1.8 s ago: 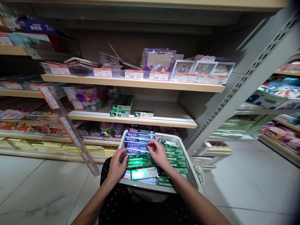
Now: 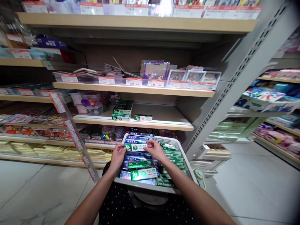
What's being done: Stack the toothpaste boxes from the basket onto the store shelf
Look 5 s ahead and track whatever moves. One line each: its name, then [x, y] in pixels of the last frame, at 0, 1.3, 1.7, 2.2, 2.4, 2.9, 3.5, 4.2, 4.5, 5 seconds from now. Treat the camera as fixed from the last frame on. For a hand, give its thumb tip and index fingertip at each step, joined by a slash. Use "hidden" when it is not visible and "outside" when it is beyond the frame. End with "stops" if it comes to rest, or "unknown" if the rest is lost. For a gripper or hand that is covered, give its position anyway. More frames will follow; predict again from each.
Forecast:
green and white toothpaste box: [136, 148] [122, 111] [122, 111] [122, 111] [122, 111] [122, 111] [122, 111] [122, 111] [122, 111] hidden
green and white toothpaste box: [140, 165] [140, 165] [140, 165] [140, 165] [140, 165] [140, 162] [140, 157] [135, 144] [124, 117] [122, 113]
left hand: [126, 146]/[124, 144] [115, 110]/[113, 109] [115, 110]/[112, 106] [126, 137]/[127, 129] [133, 164]/[137, 157] [130, 163]/[137, 156] [132, 158]/[128, 155] [127, 145]/[124, 143] [118, 118]/[115, 114] [115, 113]/[113, 109]
right hand: [144, 147]/[146, 143] [129, 112]/[130, 110] [129, 112]/[131, 110] [138, 134]/[136, 128] [147, 155]/[143, 150] [149, 163]/[146, 157] [148, 156]/[149, 152] [143, 143]/[145, 139] [132, 117]/[134, 114] [129, 114]/[130, 111]

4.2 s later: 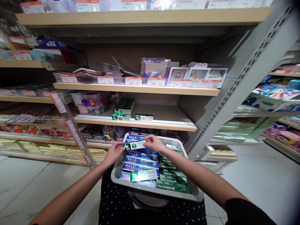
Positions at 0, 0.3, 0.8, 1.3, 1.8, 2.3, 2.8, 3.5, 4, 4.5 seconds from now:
green and white toothpaste box: [135, 145] [124, 118] [122, 113] [122, 112] stops
green and white toothpaste box: [143, 176] [143, 176] [143, 176] [143, 176] [143, 176] [143, 176] [141, 174] [140, 154] [139, 152] [137, 150]
left hand: [126, 146]/[124, 143] [117, 118]/[115, 115] [115, 113]/[113, 109] [115, 111]/[114, 109] [116, 110]/[115, 107] [115, 115]/[114, 110] [134, 172]/[137, 165] [132, 154]/[131, 152] [129, 150]/[128, 149] [128, 151]/[127, 150]
right hand: [143, 144]/[145, 140] [132, 118]/[134, 114] [129, 114]/[130, 111] [130, 112]/[129, 111] [131, 112]/[131, 108] [132, 117]/[133, 112] [149, 179]/[140, 164] [144, 151]/[145, 147] [147, 155]/[147, 150] [144, 155]/[146, 151]

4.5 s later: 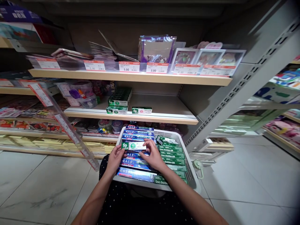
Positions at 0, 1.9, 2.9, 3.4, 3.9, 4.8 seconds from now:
green and white toothpaste box: [135, 146] [118, 102] stops
green toothpaste box with pink logo: hidden hidden [167, 177] [162, 172] [147, 118] [143, 112]
left hand: [125, 148]/[123, 146] [112, 102]/[110, 97] [155, 174]/[156, 167] [152, 168]/[149, 162] [137, 117]/[137, 113] [134, 111]/[134, 106]
right hand: [142, 152]/[144, 147] [123, 103]/[125, 98] [176, 185]/[176, 178] [172, 174]/[176, 171] [155, 119]/[157, 116] [150, 113]/[152, 108]

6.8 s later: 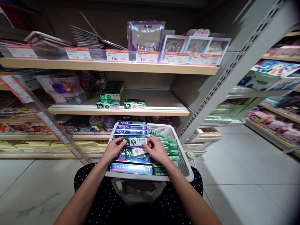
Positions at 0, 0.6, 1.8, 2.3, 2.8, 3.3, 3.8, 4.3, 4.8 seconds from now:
green and white toothpaste box: [135, 141] [119, 116] [109, 99] stops
green toothpaste box with pink logo: [136, 152] [136, 152] [136, 152] [136, 152] [135, 151] [133, 148] [133, 145] [136, 107] [135, 106]
left hand: [127, 141]/[127, 140] [110, 116]/[107, 113] [100, 97]/[97, 94] [118, 134]/[120, 131] [128, 157]/[129, 149] [126, 153]/[125, 143] [123, 146]/[120, 143] [127, 109]/[125, 106] [127, 107]/[125, 104]
right hand: [145, 143]/[147, 143] [128, 117]/[130, 113] [117, 99]/[118, 96] [136, 133]/[135, 131] [143, 155]/[141, 148] [143, 151]/[140, 143] [143, 145]/[141, 140] [145, 110]/[147, 106] [142, 109]/[145, 100]

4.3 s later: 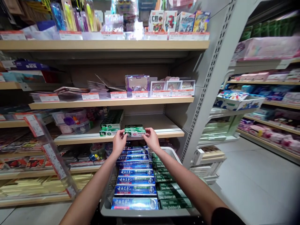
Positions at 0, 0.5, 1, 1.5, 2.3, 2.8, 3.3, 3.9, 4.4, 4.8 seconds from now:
green toothpaste box with pink logo: hidden hidden hidden hidden [165, 165] [153, 180] [145, 162] [145, 161] [135, 135] [134, 132]
left hand: [127, 134]/[125, 132] [127, 133]/[125, 130] [126, 131]/[126, 128] [128, 137]/[125, 128] [161, 175]/[162, 160] [145, 184]/[144, 177] [136, 163]/[136, 162] [132, 161]/[131, 158] [127, 138]/[126, 135] [126, 134]/[125, 130]
right hand: [143, 135]/[144, 131] [141, 134]/[142, 125] [140, 132]/[141, 125] [147, 136]/[149, 128] [173, 176]/[164, 156] [162, 179]/[159, 175] unknown

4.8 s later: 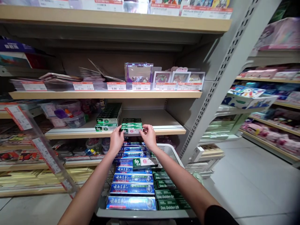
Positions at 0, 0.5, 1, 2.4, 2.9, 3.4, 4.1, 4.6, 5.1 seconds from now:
green toothpaste box with pink logo: [145, 162] [145, 162] [145, 162] [145, 162] [143, 164] [144, 166] [133, 130] [132, 129] [132, 127]
left hand: [124, 130]/[123, 125] [125, 128]/[124, 124] [126, 128]/[123, 122] [135, 167]/[132, 164] [134, 169]/[131, 163] [134, 170]/[130, 166] [125, 132]/[123, 128] [123, 129]/[123, 125] [124, 127]/[124, 124]
right hand: [140, 130]/[142, 128] [139, 128]/[142, 124] [139, 127]/[142, 121] [157, 164]/[157, 160] [156, 166]/[155, 160] [155, 166]/[155, 161] [142, 131]/[143, 127] [140, 130]/[141, 126] [140, 127]/[141, 123]

